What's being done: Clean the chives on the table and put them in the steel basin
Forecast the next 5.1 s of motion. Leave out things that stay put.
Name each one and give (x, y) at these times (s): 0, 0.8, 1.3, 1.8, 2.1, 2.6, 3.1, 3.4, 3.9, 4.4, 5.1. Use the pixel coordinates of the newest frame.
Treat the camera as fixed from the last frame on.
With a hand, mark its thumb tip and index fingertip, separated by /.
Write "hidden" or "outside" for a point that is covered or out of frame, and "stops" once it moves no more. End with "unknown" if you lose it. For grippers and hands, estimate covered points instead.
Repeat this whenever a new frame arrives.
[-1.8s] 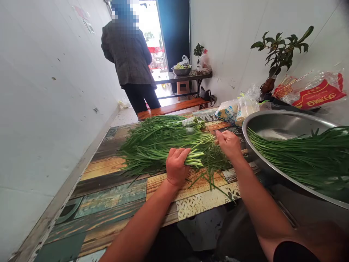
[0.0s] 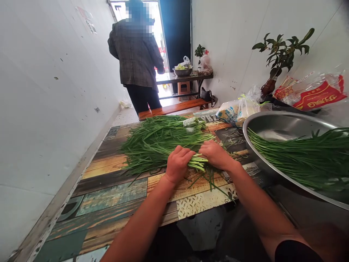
bunch of green chives: (166, 157) (158, 152) (164, 157) stops
left hand: (194, 156)/(196, 154) (174, 147)/(176, 142) (186, 154)/(190, 147) (186, 157)/(193, 151) stops
right hand: (196, 155)/(202, 158) (207, 142)/(205, 141) (203, 146)/(200, 147) (200, 149)/(194, 150) (211, 135)/(209, 136) (212, 137)/(212, 128) (210, 139)/(209, 141) (209, 141)/(209, 142) (211, 141)/(211, 142) (214, 132)/(210, 139) (211, 138)/(212, 141)

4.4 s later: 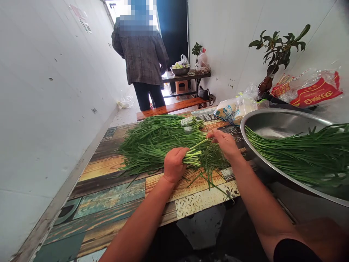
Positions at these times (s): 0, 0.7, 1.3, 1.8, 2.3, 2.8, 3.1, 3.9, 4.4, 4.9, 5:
bunch of green chives: (164, 157) (163, 157) (163, 156) (162, 156) (163, 156) (163, 156) (163, 157) (156, 154) (156, 154) (159, 155) (160, 155)
left hand: (185, 156)/(189, 150) (184, 157)/(189, 150) (184, 157)/(188, 150) (184, 155)/(187, 148) (184, 155)/(188, 148) (185, 155)/(188, 149) (184, 156)/(188, 149) (173, 146)/(178, 143) (176, 146)/(179, 143) (179, 150)/(185, 145) (180, 151)/(187, 147)
right hand: (212, 131)/(207, 137) (209, 137)/(209, 140) (208, 137)/(211, 141) (206, 141)/(206, 145) (206, 138)/(204, 136) (210, 139)/(211, 134) (212, 131)/(210, 138) (209, 135)/(209, 145) (192, 152)/(189, 152) (195, 143)/(194, 145) (197, 143)/(196, 145)

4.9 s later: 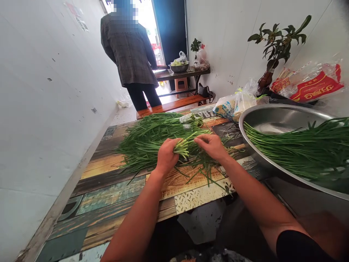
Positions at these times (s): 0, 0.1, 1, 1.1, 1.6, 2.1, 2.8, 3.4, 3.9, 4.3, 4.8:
left hand: (178, 148)/(184, 142) (179, 148)/(186, 144) (183, 149)/(187, 148) (182, 149)/(186, 148) (184, 150)/(188, 148) (185, 151)/(190, 147) (186, 152)/(190, 147) (188, 152)/(191, 148) (186, 152)/(190, 148) (186, 151)/(189, 147) (182, 149)/(185, 145)
right hand: (193, 140)/(192, 142) (195, 139)/(195, 142) (191, 143)/(191, 145) (195, 139)/(195, 140) (205, 137)/(202, 124) (194, 147)/(192, 146) (203, 131)/(199, 136) (199, 138)/(199, 141) (205, 132)/(206, 136) (207, 128)/(206, 138) (209, 128)/(212, 136)

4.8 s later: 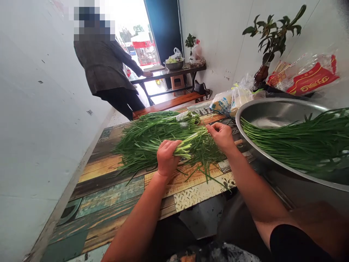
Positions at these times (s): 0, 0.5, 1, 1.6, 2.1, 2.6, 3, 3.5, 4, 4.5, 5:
bunch of green chives: (158, 151) (157, 151) (154, 151) (156, 151) (154, 151) (151, 149) (151, 150) (155, 151) (155, 152) stops
left hand: (180, 147)/(183, 143) (178, 145)/(181, 143) (172, 143)/(174, 140) (177, 147)/(180, 143) (175, 147)/(180, 144) (165, 141)/(170, 138) (170, 141)/(173, 140) (175, 146)/(178, 146) (175, 147)/(180, 147) stops
right hand: (206, 125)/(209, 133) (201, 128)/(203, 138) (192, 140)/(193, 140) (185, 149)/(187, 152) (191, 144)/(198, 150) (177, 157)/(180, 159) (187, 140)/(187, 141) (185, 139)/(186, 141) (185, 140)/(186, 142) (201, 125)/(206, 134) (188, 143)/(186, 136)

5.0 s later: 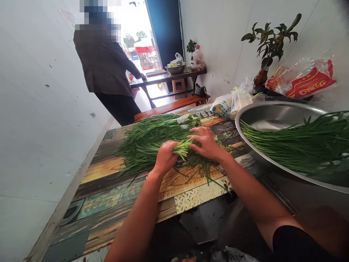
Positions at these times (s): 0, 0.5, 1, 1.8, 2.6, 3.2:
right hand: (189, 145)/(186, 138) (187, 142)/(184, 144) (188, 145)/(186, 144) (193, 137)/(193, 140) (188, 145)/(187, 146) (202, 129)/(201, 132)

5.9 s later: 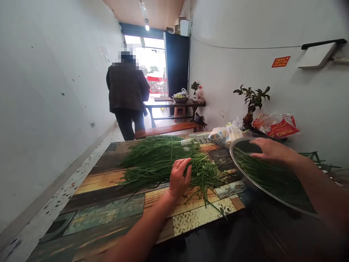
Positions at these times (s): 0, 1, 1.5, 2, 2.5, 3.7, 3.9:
left hand: (191, 166)/(192, 159) (165, 154)/(173, 152) (182, 164)/(184, 163) (194, 175)/(191, 169) (188, 167)/(188, 165) (188, 167)/(190, 167) (189, 167)/(190, 168)
right hand: (245, 149)/(247, 145) (175, 188)/(167, 171) (201, 163)/(197, 160) (205, 153)/(204, 152) (207, 149)/(207, 150) (202, 154)/(201, 155) (208, 152)/(207, 145)

